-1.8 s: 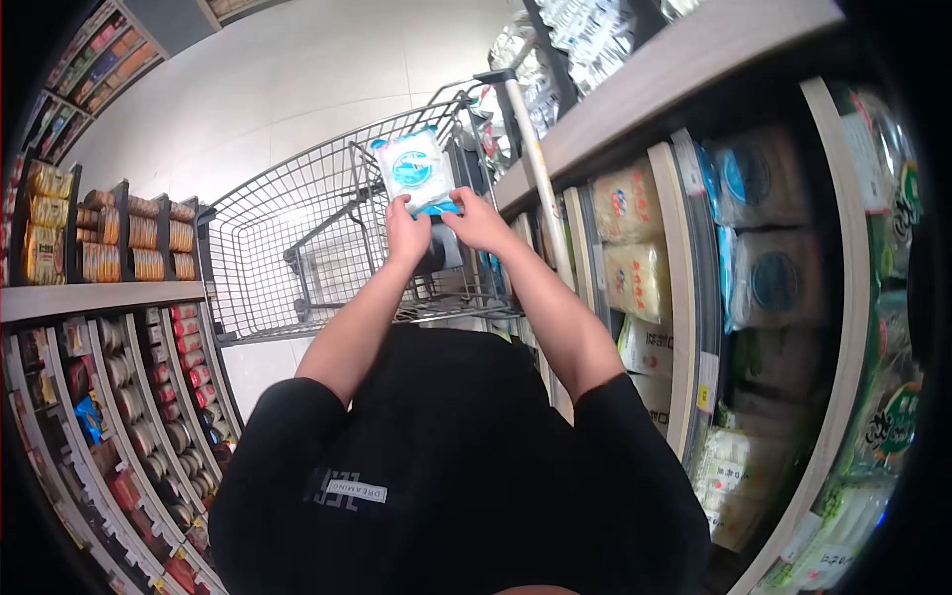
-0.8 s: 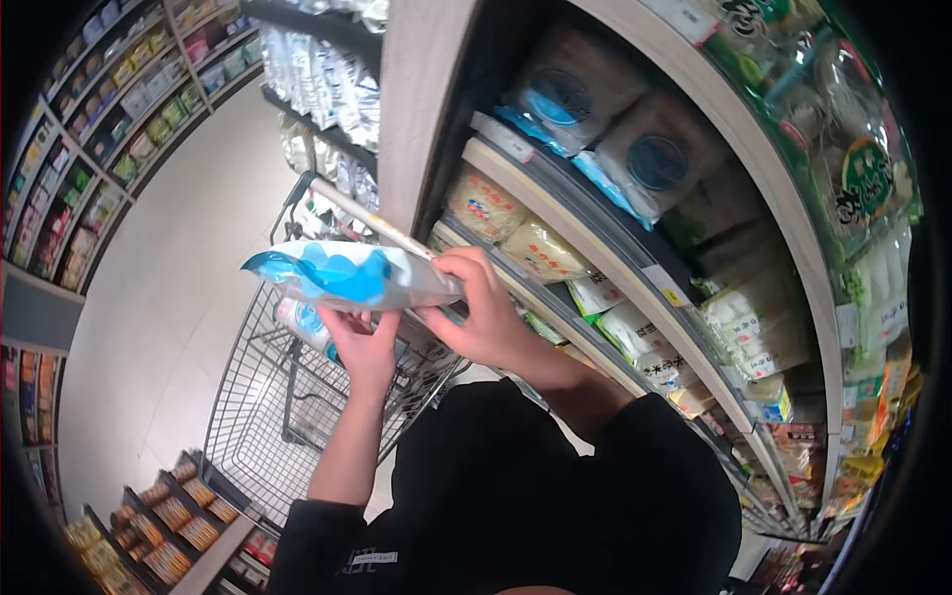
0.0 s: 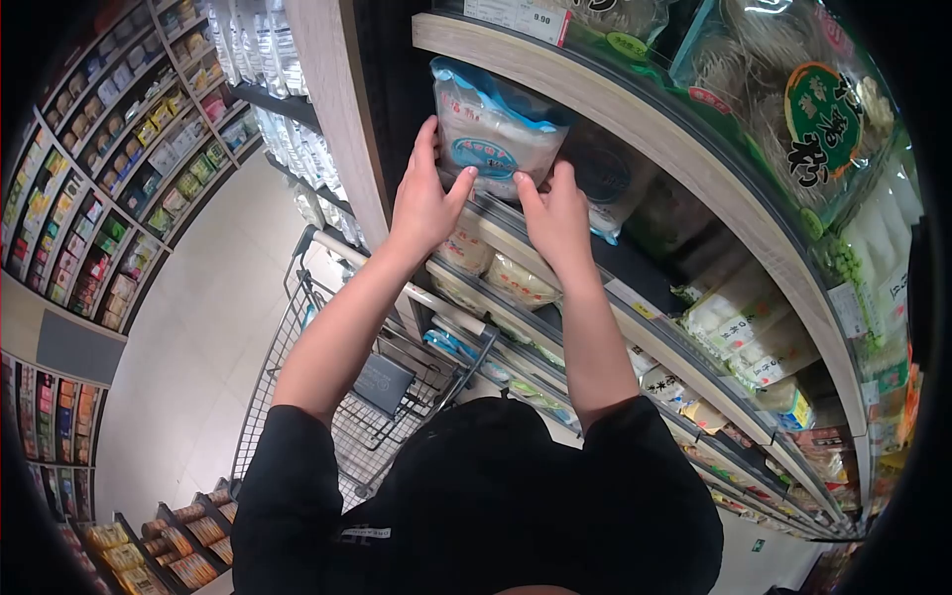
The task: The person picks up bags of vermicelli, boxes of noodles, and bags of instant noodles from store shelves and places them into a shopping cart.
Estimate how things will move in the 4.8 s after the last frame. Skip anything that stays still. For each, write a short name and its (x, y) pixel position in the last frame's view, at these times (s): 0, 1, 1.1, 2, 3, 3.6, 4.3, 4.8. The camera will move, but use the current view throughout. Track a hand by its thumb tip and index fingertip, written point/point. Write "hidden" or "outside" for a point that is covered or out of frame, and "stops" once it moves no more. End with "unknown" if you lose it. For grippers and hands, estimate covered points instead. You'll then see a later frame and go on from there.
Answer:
white and blue vermicelli bag: (295, 347) (295, 347) (295, 347) (303, 345) (600, 199) (591, 194) stops
wire shopping cart: (350, 399) (350, 399) (350, 399) (350, 399) (350, 399) (337, 400) (351, 432) (414, 466)
left hand: (472, 171)/(437, 121) (388, 323)/(383, 309) (378, 362)/(373, 350) (359, 396)/(347, 384) (559, 219)/(537, 163) (441, 398)/(436, 377) (443, 463)/(437, 462) (506, 504)/(496, 498)
right hand: (519, 174)/(540, 171) (380, 306)/(377, 294) (353, 344)/(350, 332) (327, 359)/(328, 335) (603, 227)/(623, 228) (603, 227)/(633, 238) (484, 381)/(488, 346) (564, 453)/(570, 429)

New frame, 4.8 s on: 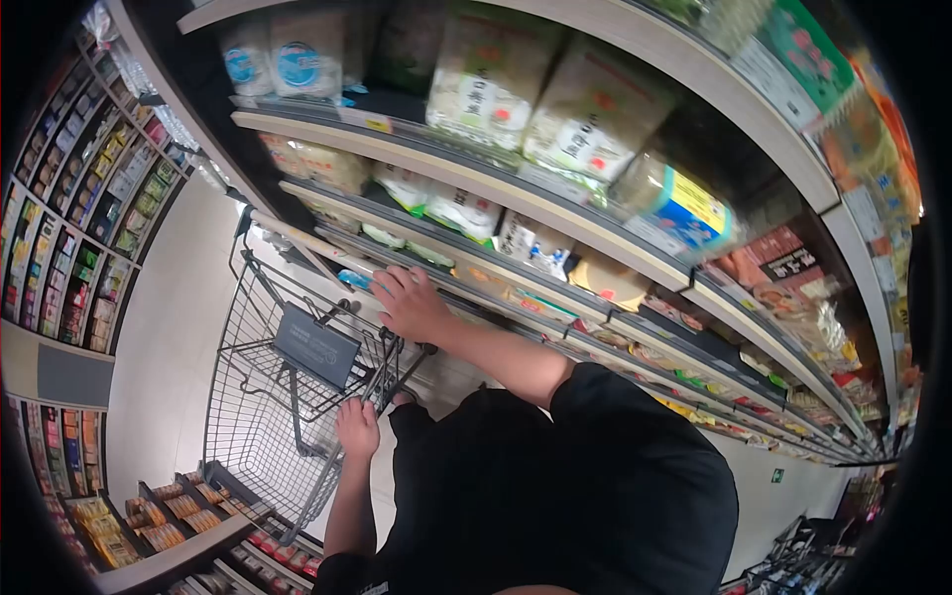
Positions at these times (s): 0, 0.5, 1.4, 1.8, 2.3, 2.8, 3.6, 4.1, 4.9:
wire shopping cart: (297, 379) (347, 413) (431, 447) (446, 455) (461, 447) stops
reddish-brown noodle package: (776, 268) (776, 268) (776, 268) (776, 268) (788, 267) (808, 280) (822, 302) (851, 385) (484, 402)
left hand: (369, 405)/(361, 399) (447, 443)/(439, 447) (559, 458)/(551, 464) (578, 459)/(574, 454) (786, 254)/(780, 208) (792, 276)/(798, 208) (781, 305)/(809, 226) (806, 365)/(838, 281) (428, 407)/(425, 361)
right hand: (381, 317)/(378, 285) (496, 369)/(490, 358) (608, 395)/(607, 380) (661, 389)/(660, 372) (824, 298)/(833, 297) (823, 310)/(853, 300) (811, 338)/(861, 314) (836, 408)/(891, 357) (517, 416)/(518, 367)

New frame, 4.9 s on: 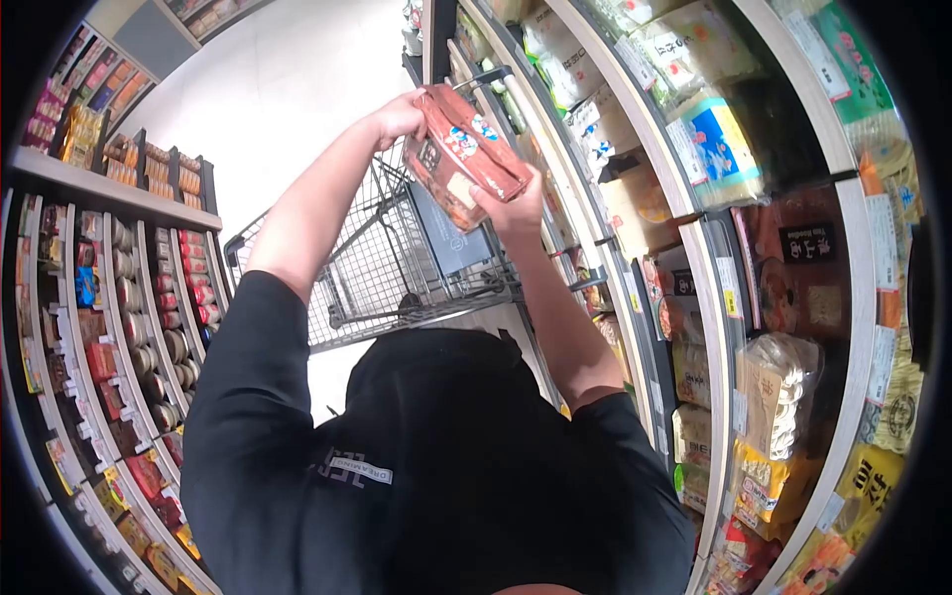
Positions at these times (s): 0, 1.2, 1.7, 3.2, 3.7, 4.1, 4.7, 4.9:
reddish-brown noodle package: (463, 155) (464, 150) (467, 134) stops
reddish-brown noodle package: (796, 268) (796, 268) (796, 268) (800, 286) (784, 280) (790, 288) (720, 288) (625, 226)
left hand: (421, 134)/(450, 109) (442, 132)/(427, 107) (593, 161)/(612, 146) (780, 239)/(795, 192) (757, 241)/(799, 190) (768, 251)/(818, 180) (671, 254)/(726, 134) (555, 207)/(576, 102)
right hand: (475, 192)/(510, 162) (472, 172)/(517, 161) (732, 310)/(753, 301) (785, 347)/(834, 390) (775, 350)/(834, 374) (777, 363)/(845, 389) (783, 405)/(834, 394) (638, 302)/(735, 270)

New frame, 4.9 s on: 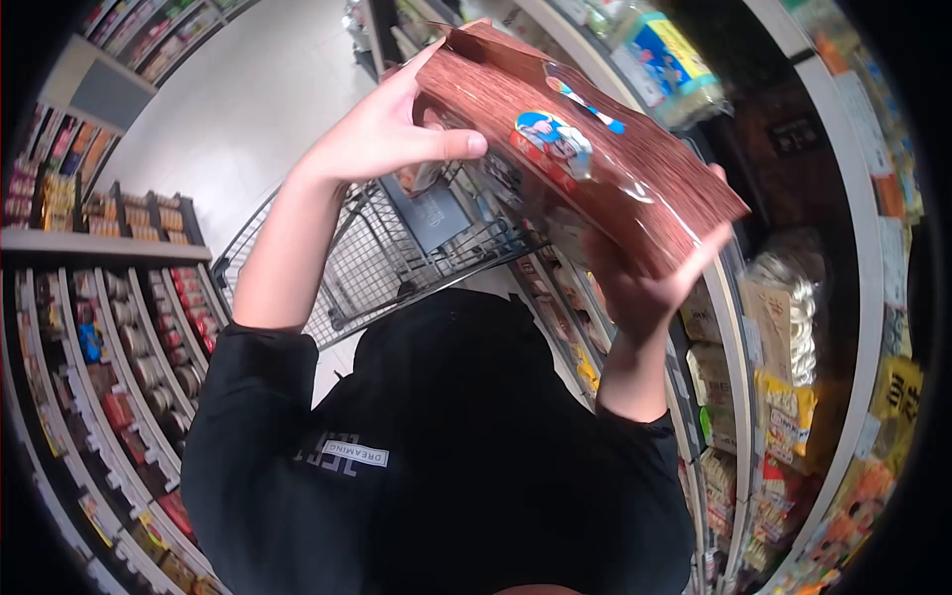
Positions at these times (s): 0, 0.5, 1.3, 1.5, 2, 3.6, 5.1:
wire shopping cart: (372, 250) (372, 250) (372, 250) (372, 250) (350, 232) (400, 274) (400, 274)
reddish-brown noodle package: (580, 156) (392, 139) (383, 132) (386, 129) (392, 158) stops
pale blue noodle package: (651, 233) (651, 233) (651, 233) (651, 233) (651, 233) (663, 251) (552, 239)
left hand: (482, 142)/(485, 38) (356, 123)/(365, 92) (353, 102)/(357, 79) (354, 102)/(356, 79) (341, 173)/(321, 154) (653, 211)/(651, 189) (504, 208)/(495, 168)
right hand: (594, 220)/(697, 165) (410, 172)/(466, 127) (375, 162)/(423, 130) (378, 167)/(427, 133) (528, 186)/(545, 157) (711, 282)/(712, 260) (564, 293)/(583, 250)

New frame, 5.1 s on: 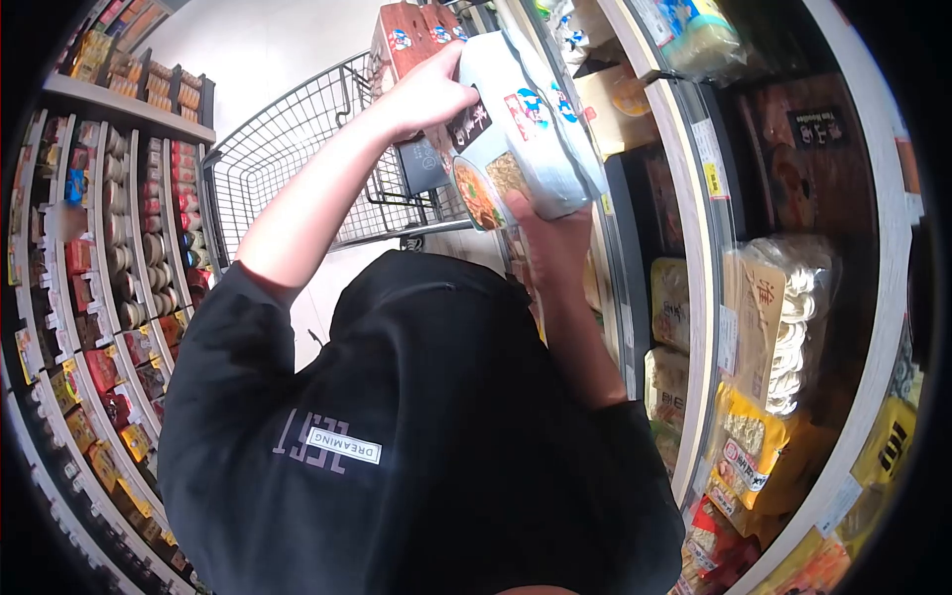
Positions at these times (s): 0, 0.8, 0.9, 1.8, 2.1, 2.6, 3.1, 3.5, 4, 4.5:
pale blue noodle package: (513, 134) (493, 140) (492, 140) (483, 143) (487, 143) (472, 129) stops
pale blue noodle package: hidden hidden hidden hidden hidden hidden hidden hidden (638, 210) (630, 240)
left hand: (471, 92)/(476, 58) (464, 117)/(465, 71) (461, 130)/(455, 83) (461, 171)/(448, 141) (462, 177)/(449, 148) (580, 174)/(598, 163) (691, 201)/(701, 180) (686, 176)/(684, 158) (641, 173)/(656, 150) (624, 178)/(650, 148)
right hand: (510, 194)/(549, 163) (475, 196)/(524, 176) (473, 197)/(521, 180) (473, 201)/(519, 177) (488, 200)/(525, 180) (682, 217)/(705, 216) (693, 241)/(712, 239) (664, 248)/(688, 246) (640, 256)/(662, 252) (618, 286)/(663, 284)

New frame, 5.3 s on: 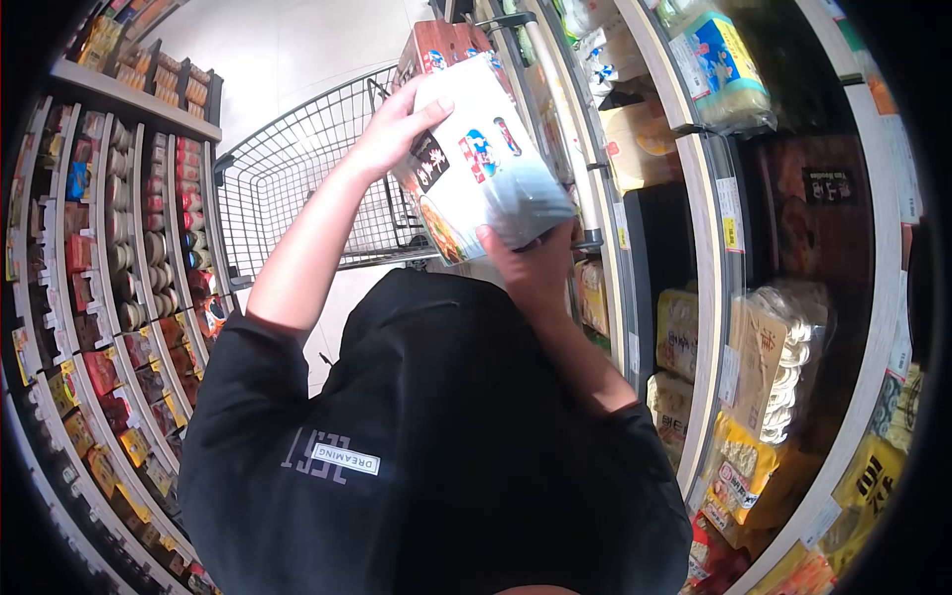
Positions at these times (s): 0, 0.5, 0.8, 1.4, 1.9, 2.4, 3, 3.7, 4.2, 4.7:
pale blue noodle package: (510, 167) (510, 167) (510, 167) (510, 167) (510, 167) (494, 180) (492, 184) (518, 167) (548, 177) (636, 228)
pale blue noodle package: (483, 161) (462, 179) (435, 176) (419, 167) (415, 171) (420, 189) (441, 207) stops
left hand: (451, 98)/(452, 85) (428, 112)/(445, 104) (409, 107)/(428, 102) (396, 103)/(410, 92) (391, 113)/(386, 99) (401, 142)/(379, 113) (460, 131)/(470, 119) (493, 115)/(498, 85) (497, 135)/(523, 82) (592, 180)/(622, 126)
right hand: (485, 228)/(535, 194) (442, 259)/(491, 215) (426, 256)/(476, 208) (415, 249)/(460, 198) (425, 243)/(450, 199) (482, 241)/(528, 200) (483, 246)/(531, 200) (514, 232)/(559, 193) (573, 194)/(607, 172) (633, 298)/(691, 285)

